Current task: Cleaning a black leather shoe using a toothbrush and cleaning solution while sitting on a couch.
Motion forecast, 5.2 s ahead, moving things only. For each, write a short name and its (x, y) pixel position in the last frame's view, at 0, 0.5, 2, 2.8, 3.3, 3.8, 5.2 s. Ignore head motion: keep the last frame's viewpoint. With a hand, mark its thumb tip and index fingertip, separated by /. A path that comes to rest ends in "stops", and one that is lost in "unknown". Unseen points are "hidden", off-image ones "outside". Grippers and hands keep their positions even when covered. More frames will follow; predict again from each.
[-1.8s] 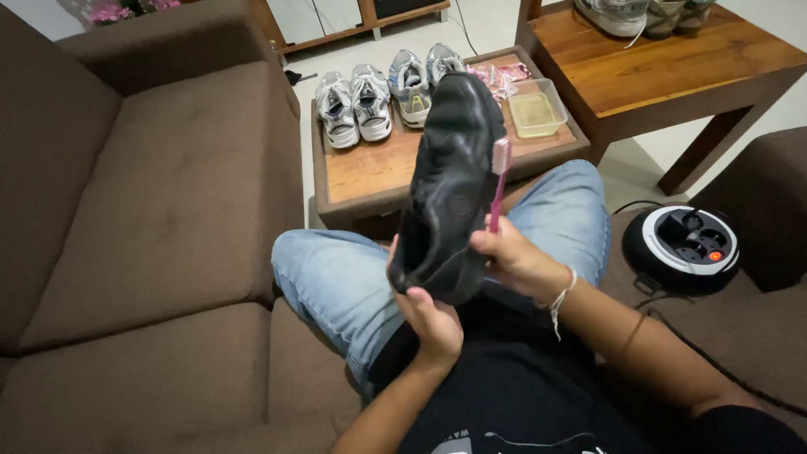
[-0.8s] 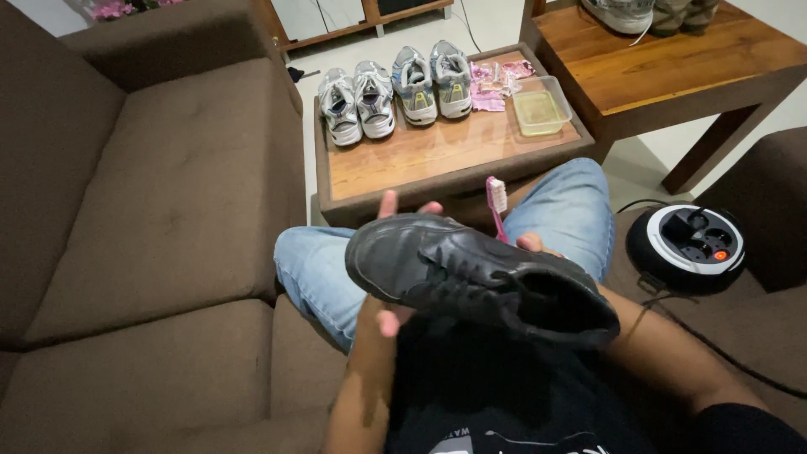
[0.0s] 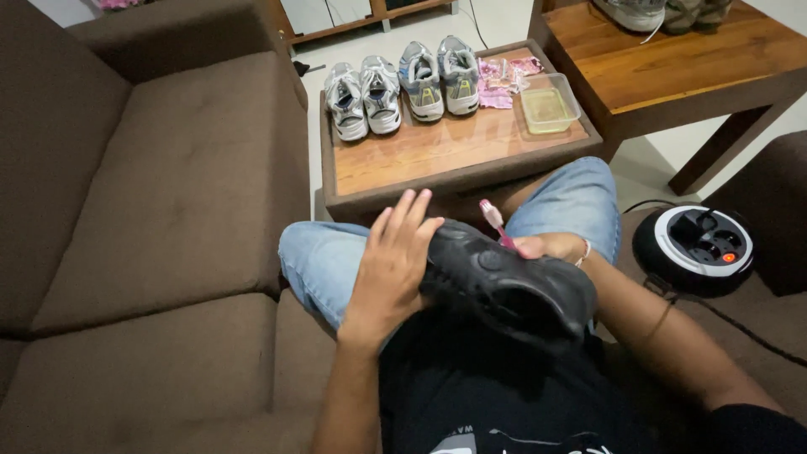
black leather shoe: (498, 277) (502, 258) (441, 180) (448, 182) (436, 179) (441, 180) (444, 184)
pink toothbrush: (499, 230) (511, 216) (497, 168) (505, 147) (494, 165) (478, 208) (494, 168)
left hand: (426, 281)/(442, 217) (437, 265)/(448, 206) (452, 258)/(416, 208) (459, 263)/(427, 215) (450, 258)/(424, 216) (455, 256)/(423, 213) (457, 252)/(413, 211)
right hand: (518, 254)/(488, 265) (525, 244)/(490, 255) (540, 187)/(506, 170) (546, 174)/(517, 151) (545, 185)/(508, 164) (529, 207)/(482, 204) (545, 186)/(507, 166)

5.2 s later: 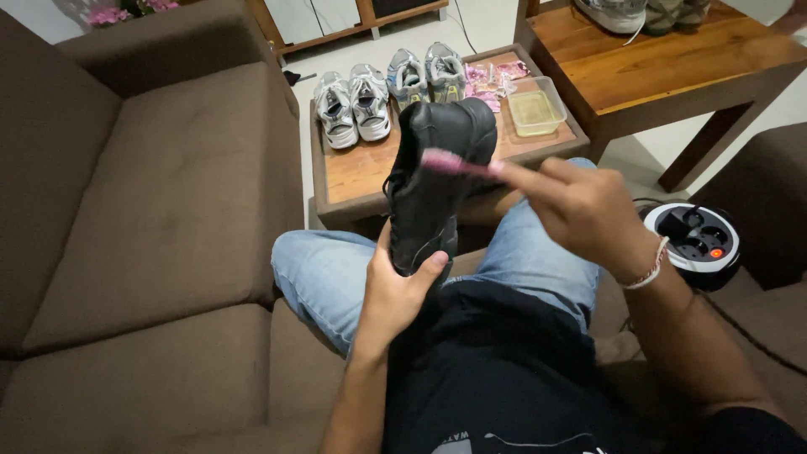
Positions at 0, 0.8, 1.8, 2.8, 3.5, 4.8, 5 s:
black leather shoe: (432, 187) (433, 184) (434, 184) (433, 182) (434, 184) (430, 169) (428, 169)
pink toothbrush: (479, 169) (482, 164) (473, 216) (483, 188) (491, 154) (475, 180) (465, 239)
left hand: (446, 253)/(402, 214) (443, 262)/(422, 226) (454, 253)/(399, 207) (443, 255)/(415, 209) (443, 258)/(412, 210) (425, 260)/(409, 216) (429, 261)/(385, 207)
right hand: (530, 185)/(492, 166) (533, 180)/(497, 163) (521, 211)/(477, 214) (530, 206)/(498, 188) (534, 179)/(511, 152) (525, 198)/(491, 175) (514, 220)/(479, 213)

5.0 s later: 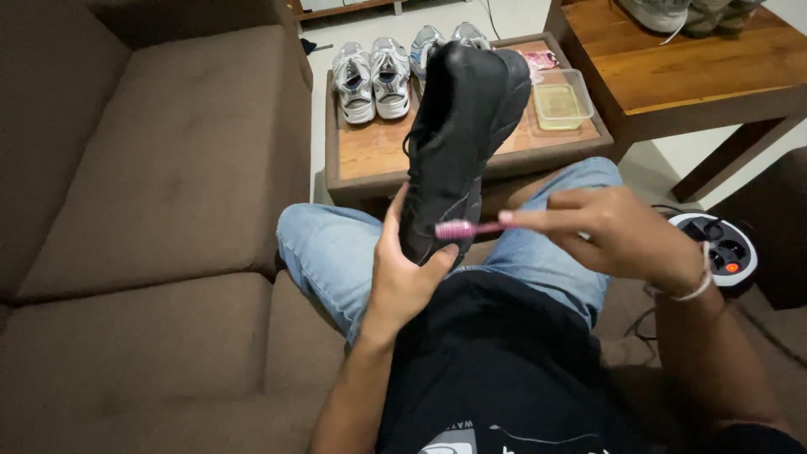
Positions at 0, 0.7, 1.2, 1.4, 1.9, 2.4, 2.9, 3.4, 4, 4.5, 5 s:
black leather shoe: (458, 151) (453, 152) (455, 151) (458, 151) (478, 159) (481, 160) (479, 156) (468, 153) (471, 153) (467, 155) (444, 149)
pink toothbrush: (489, 227) (483, 204) (486, 208) (496, 179) (546, 120) (558, 124) (526, 165) (496, 219) (514, 162) (501, 176) (490, 182)
left hand: (450, 246)/(408, 186) (450, 244)/(385, 183) (439, 241)/(439, 207) (443, 242)/(431, 196) (454, 256)/(435, 190) (458, 256)/(434, 190) (457, 252)/(432, 186) (449, 249)/(434, 193) (452, 250)/(431, 190) (454, 248)/(418, 186) (443, 238)/(392, 183)
right hand: (542, 212)/(509, 201) (525, 220)/(494, 200) (528, 223)/(497, 205) (544, 197)/(515, 172) (586, 149)/(570, 121) (603, 153)/(579, 126) (575, 186)/(548, 167) (543, 224)/(511, 212) (562, 184)/(539, 157) (554, 195)/(525, 171) (543, 197)/(509, 181)

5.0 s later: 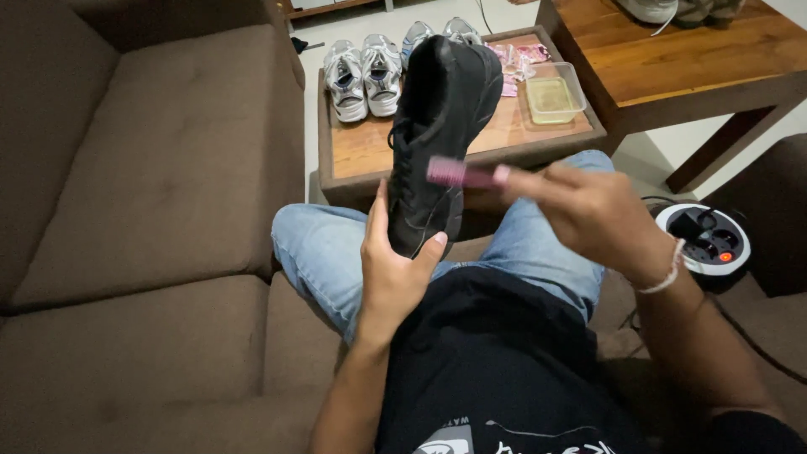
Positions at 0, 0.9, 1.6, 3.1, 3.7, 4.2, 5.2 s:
black leather shoe: (436, 145) (442, 145) (444, 147) (443, 148) (433, 145) (436, 146) (448, 162)
pink toothbrush: (483, 178) (486, 170) (488, 170) (499, 167) (483, 182) (523, 138) (532, 162)
left hand: (437, 235)/(384, 181) (443, 237)/(392, 175) (433, 238)/(426, 194) (436, 239)/(388, 177) (429, 224)/(366, 176) (429, 226)/(365, 176) (424, 245)/(401, 175)
right hand: (536, 192)/(501, 177) (536, 186)/(499, 171) (542, 192)/(510, 166) (545, 185)/(525, 168) (536, 194)/(502, 177) (564, 160)/(550, 140) (588, 180)/(566, 156)

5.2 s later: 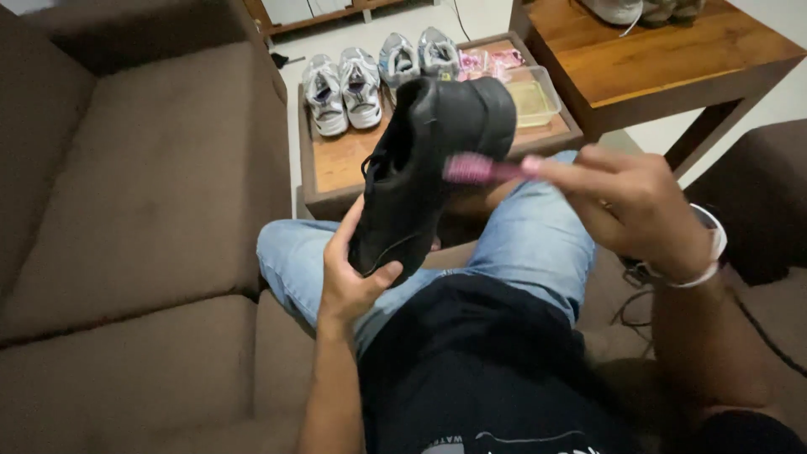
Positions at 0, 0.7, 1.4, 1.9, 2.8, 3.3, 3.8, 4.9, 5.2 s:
black leather shoe: (420, 174) (421, 166) (421, 167) (429, 169) (440, 171) (433, 171) (443, 151) (440, 185) (435, 186)
pink toothbrush: (502, 170) (458, 197) (480, 151) (465, 208) (499, 142) (481, 195) (503, 142) (487, 202) (470, 199)
left hand: (399, 259)/(375, 189) (415, 256)/(375, 188) (424, 252)/(390, 202) (421, 250)/(393, 196) (425, 255)/(400, 196) (417, 246)/(396, 199) (434, 235)/(403, 175) (415, 260)/(392, 207) (415, 259)/(389, 206)
right hand: (558, 185)/(533, 163) (507, 190)/(466, 188) (523, 175)/(492, 154) (506, 217)/(475, 199) (541, 172)/(518, 147) (526, 206)/(494, 190) (541, 161)/(509, 139) (536, 211)/(498, 197) (521, 198)/(476, 190)

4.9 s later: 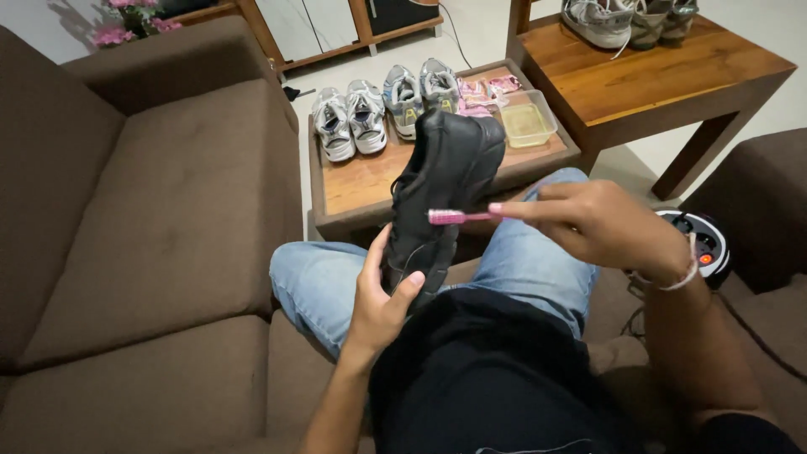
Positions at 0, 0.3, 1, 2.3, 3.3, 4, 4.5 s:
black leather shoe: (439, 202) (434, 203) (422, 200) (426, 206) stops
pink toothbrush: (482, 216) (466, 213) (467, 174) (462, 215) (480, 160) (463, 196) (470, 169)
left hand: (417, 272)/(395, 223) (417, 271)/(392, 223) (414, 265)/(385, 219) (417, 276)/(384, 223) (418, 281)/(385, 228) (414, 277)/(380, 226) (416, 280)/(379, 224)
right hand: (529, 222)/(491, 210) (513, 210)/(470, 205) (512, 191)/(480, 175) (508, 215)/(472, 211) (520, 181)/(489, 161) (497, 207)/(463, 200) (512, 188)/(479, 169)

